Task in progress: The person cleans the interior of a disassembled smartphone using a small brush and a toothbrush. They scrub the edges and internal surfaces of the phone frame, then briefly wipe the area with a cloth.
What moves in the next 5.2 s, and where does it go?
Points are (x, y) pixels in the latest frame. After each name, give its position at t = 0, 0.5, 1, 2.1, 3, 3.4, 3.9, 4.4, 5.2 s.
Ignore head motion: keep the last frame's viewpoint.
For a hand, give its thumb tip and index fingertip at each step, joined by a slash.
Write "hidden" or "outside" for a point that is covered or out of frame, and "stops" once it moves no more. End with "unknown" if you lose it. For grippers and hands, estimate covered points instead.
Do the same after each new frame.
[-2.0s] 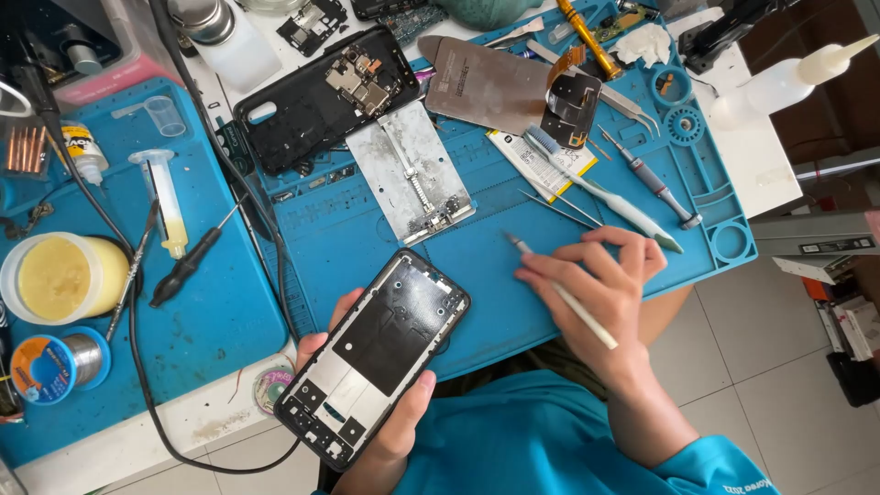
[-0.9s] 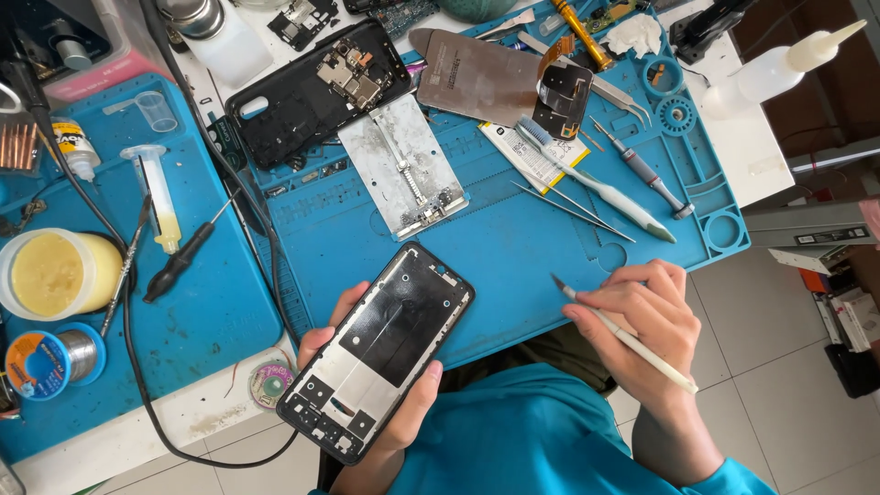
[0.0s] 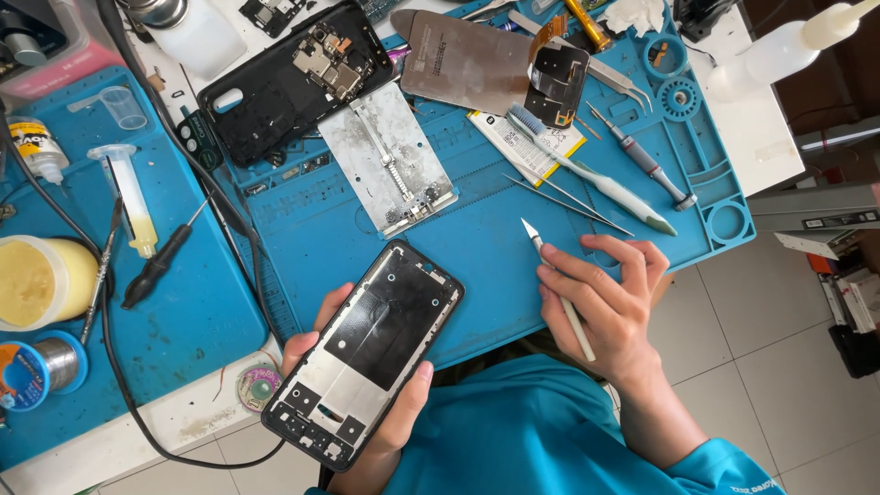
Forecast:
black and silver smartphone frame: (363, 355) (364, 357) (362, 354) (363, 369) (364, 367) (375, 355) (379, 346) (384, 344) (386, 341)
white-handled precision craft knife: (561, 292) (578, 300) (590, 303) (624, 362) (609, 343) (590, 314) (545, 306) (531, 302) (524, 300)
left hand: (421, 373)/(328, 332) (421, 372)/(330, 334) (422, 370)/(329, 333) (425, 378)/(329, 347) (425, 380)/(329, 345) (437, 360)/(344, 339) (438, 349)/(349, 332) (439, 342)/(355, 334) (442, 341)/(358, 330)
right hand: (544, 279)/(540, 272) (563, 284)/(558, 283) (570, 288)/(576, 288) (604, 344)/(607, 339) (582, 322)/(583, 324) (559, 289)/(554, 288) (497, 289)/(492, 286) (486, 283)/(484, 279) (480, 284)/(477, 275)

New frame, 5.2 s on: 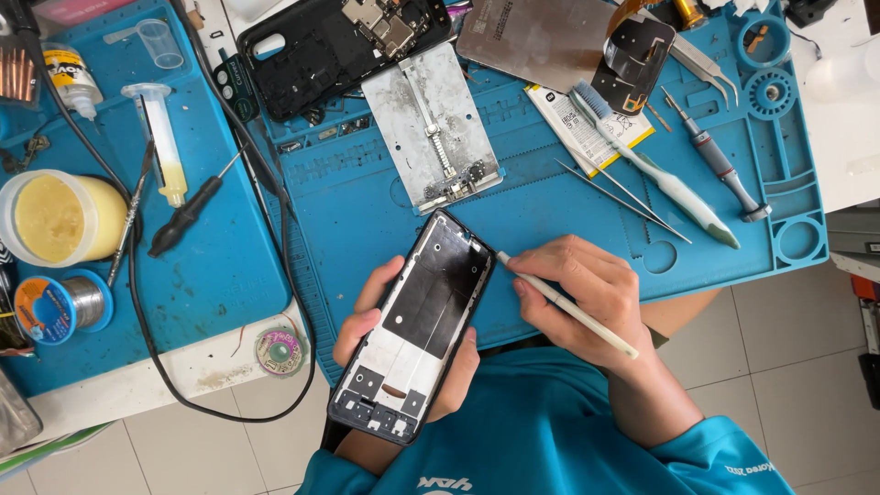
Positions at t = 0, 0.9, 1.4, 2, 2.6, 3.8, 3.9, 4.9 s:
black and silver smartphone frame: (411, 327) (411, 325) (412, 326) (411, 328) (413, 326) (416, 341) (420, 342) (433, 344)
left hand: (469, 333)/(385, 313) (472, 334)/(385, 311) (473, 334)/(384, 312) (467, 329)/(383, 315) (466, 328)/(386, 318) (459, 334)/(390, 321) (463, 338)/(394, 321) (472, 360)/(423, 330)
right hand: (517, 278)/(514, 268) (519, 277)/(514, 268) (520, 273)/(514, 269) (522, 273)/(515, 269) (526, 273)/(520, 269) (532, 267)/(533, 249) (537, 263)/(534, 249) (518, 263)/(518, 255)

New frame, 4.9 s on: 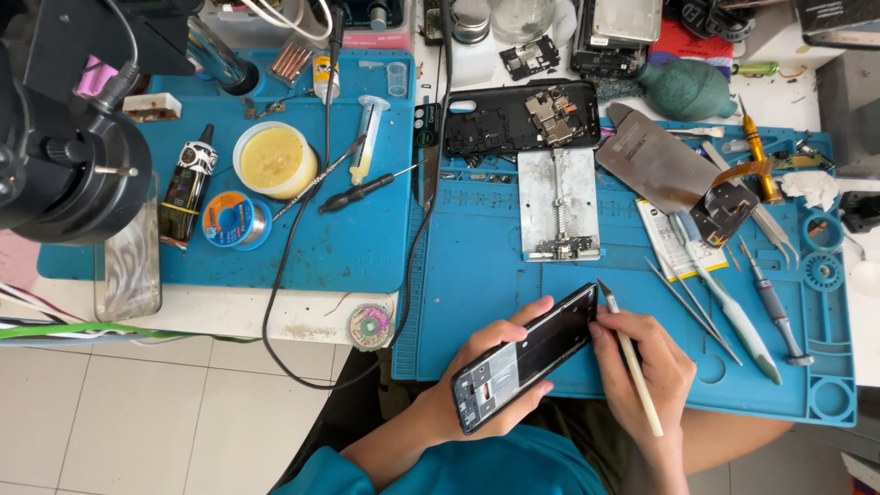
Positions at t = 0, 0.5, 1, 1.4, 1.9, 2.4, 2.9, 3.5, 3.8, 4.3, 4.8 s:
black and silver smartphone frame: (525, 357) (536, 345) (528, 313) (499, 298) (498, 289) (501, 286) (501, 284) (500, 285) (500, 284) (498, 285) (505, 299)
white-handled precision craft knife: (630, 357) (638, 361) (653, 345) (682, 329) (678, 347) (674, 352) (672, 351) (672, 353) (670, 353) (660, 343) (604, 328)
left hand: (549, 385)/(530, 340) (559, 377)/(539, 314) (548, 355)/(526, 278) (518, 313)/(500, 252) (508, 304)/(498, 242) (503, 291)/(517, 248) (504, 286)/(523, 248) (503, 288)/(519, 246) (505, 288)/(518, 245) (506, 295)/(504, 244) (511, 308)/(517, 257)
right hand: (597, 326)/(601, 318) (605, 330)/(604, 326) (614, 312)/(627, 311) (636, 301)/(634, 288) (619, 329)/(632, 327) (616, 333)/(625, 336) (615, 331)/(625, 335) (613, 330)/(624, 336) (612, 330)/(622, 336) (625, 321)/(619, 322) (539, 366)/(577, 312)

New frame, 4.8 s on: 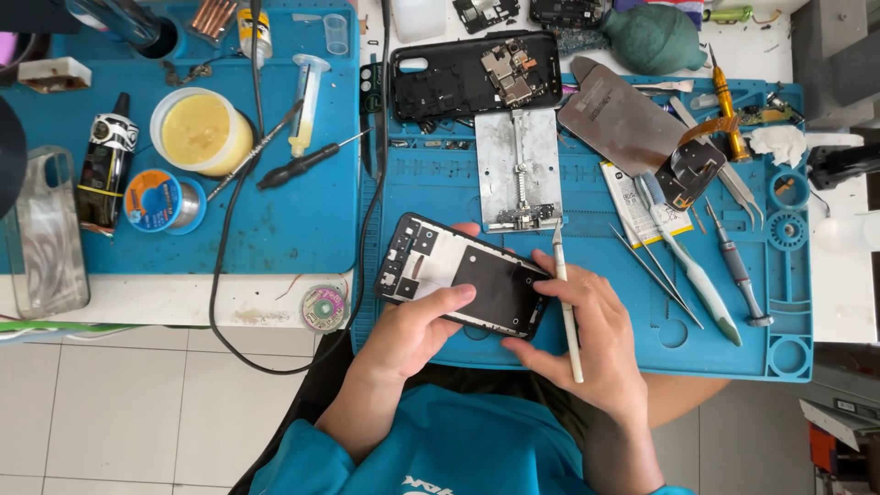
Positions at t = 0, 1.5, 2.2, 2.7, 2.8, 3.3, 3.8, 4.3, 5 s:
black and silver smartphone frame: (463, 278) (473, 288) (470, 286) (501, 263) (500, 267) (456, 280) stops
white-handled precision craft knife: (567, 302) (563, 310) (562, 310) (601, 306) (601, 311) (622, 313) (615, 323) (611, 343) (606, 341)
left hand: (468, 287)/(475, 232) outside (413, 253)/(410, 148) (490, 318)/(411, 219) (485, 305)/(409, 206) (483, 291)/(479, 232) (487, 295)/(480, 234) (486, 303)/(473, 239) (485, 293)/(475, 240)
right hand: (501, 345)/(539, 288) (507, 342)/(537, 297) (505, 342)/(535, 297) (531, 336)/(579, 291) (526, 335)/(576, 295) (591, 317)/(591, 304) (578, 298)/(588, 285) (573, 304)/(580, 303) (562, 304)/(573, 301)

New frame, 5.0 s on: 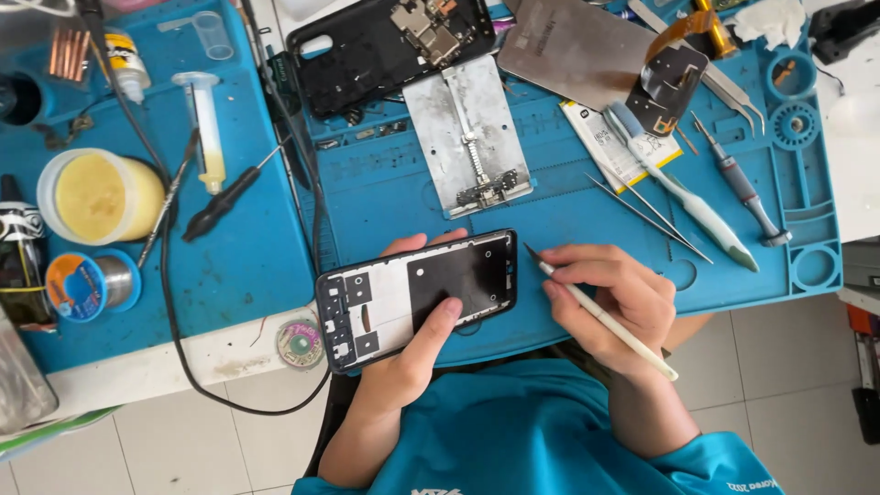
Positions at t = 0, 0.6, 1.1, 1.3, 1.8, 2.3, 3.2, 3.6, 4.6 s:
black and silver smartphone frame: (417, 300) (417, 298) (422, 279) (420, 272) (418, 267) (418, 268) (438, 320) (452, 332) (445, 335)
white-handled precision craft knife: (601, 313) (592, 306) (595, 343) (605, 334) (616, 294) (624, 302) (612, 340) (607, 341) (618, 345)
left hand: (452, 300)/(427, 241) (454, 300)/(429, 242) (441, 274)/(437, 229) (442, 268)/(436, 223) (441, 263)/(437, 219) (441, 264)/(430, 218) (467, 297)/(466, 253) (475, 306)/(471, 260) (472, 312)/(465, 252)
right hand: (545, 282)/(556, 276) (538, 275)/(547, 275) (550, 294)/(542, 308) (551, 291)/(545, 301) (550, 276)/(551, 284) (553, 276)/(554, 286) (554, 290)/(558, 301) (546, 297)/(555, 304) (549, 308)/(557, 312)

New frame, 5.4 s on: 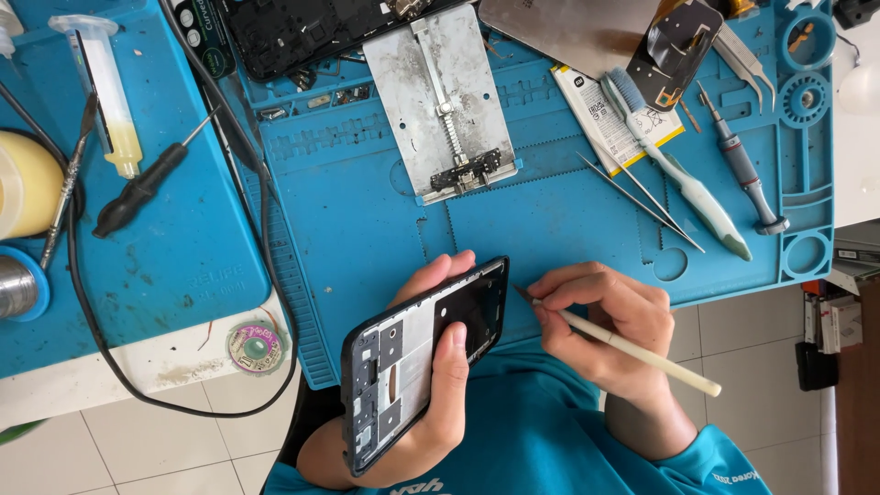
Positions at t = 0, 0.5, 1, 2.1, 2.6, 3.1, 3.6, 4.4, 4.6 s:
black and silver smartphone frame: (422, 357) (419, 356) (424, 361) (385, 350) stops
white-handled precision craft knife: (619, 342) (612, 345) (619, 350) (587, 330) (585, 339) stops
left hand: (454, 329)/(448, 258) (452, 329)/(443, 258) (455, 331)/(439, 258) (409, 339)/(355, 309) stops
right hand: (535, 308)/(546, 311) (534, 310)/(544, 317) (533, 317)/(548, 323) (512, 290)/(523, 300) stops

